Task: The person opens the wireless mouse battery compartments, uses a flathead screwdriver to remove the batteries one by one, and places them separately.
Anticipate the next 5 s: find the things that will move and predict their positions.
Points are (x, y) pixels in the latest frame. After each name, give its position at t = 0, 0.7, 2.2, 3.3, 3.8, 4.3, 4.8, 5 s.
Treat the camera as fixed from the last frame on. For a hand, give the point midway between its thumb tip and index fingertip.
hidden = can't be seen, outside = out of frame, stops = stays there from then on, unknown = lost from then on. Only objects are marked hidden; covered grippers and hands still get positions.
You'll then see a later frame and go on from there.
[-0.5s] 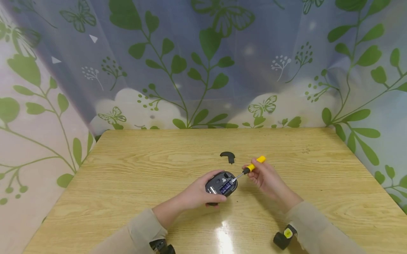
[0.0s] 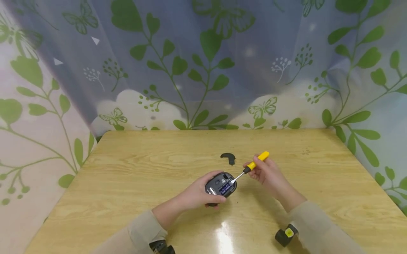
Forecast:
yellow-handled screwdriver: (252, 165) (238, 166) (242, 161) (255, 167) (262, 167) (269, 170) (276, 172) (278, 172)
right hand: (251, 156) (240, 160) (245, 154) (253, 157) (260, 157) (265, 159) (270, 163) (272, 163)

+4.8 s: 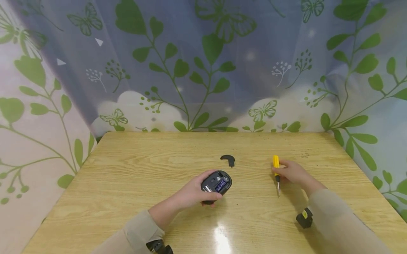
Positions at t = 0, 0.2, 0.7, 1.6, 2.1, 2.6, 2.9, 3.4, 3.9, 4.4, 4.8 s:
right hand: (270, 165) (271, 165) (273, 166) (274, 166) (273, 162) (265, 162) (259, 164) (251, 166) (238, 172) (228, 179) (227, 181)

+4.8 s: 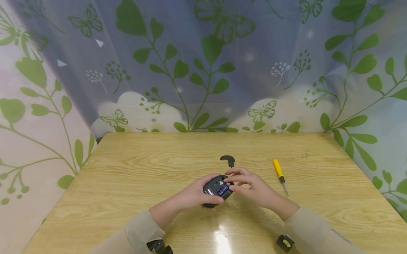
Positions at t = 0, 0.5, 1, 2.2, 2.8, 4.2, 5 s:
dark blue battery: (223, 189) (224, 188) (228, 185) (242, 178) (248, 177) (248, 174) (245, 173)
right hand: (226, 181) (229, 179) (232, 174) (241, 166) stops

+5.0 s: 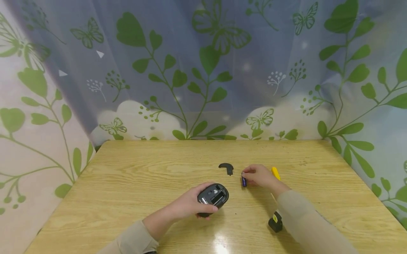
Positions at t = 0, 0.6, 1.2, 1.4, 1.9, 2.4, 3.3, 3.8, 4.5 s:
black wireless mouse: (213, 197) (212, 199) (210, 199) (210, 199) (209, 199) (207, 196) (204, 189) (202, 186) (200, 183)
left hand: (218, 192) (217, 193) (215, 193) (214, 193) (213, 194) (211, 190) (208, 183) (206, 181) (204, 178)

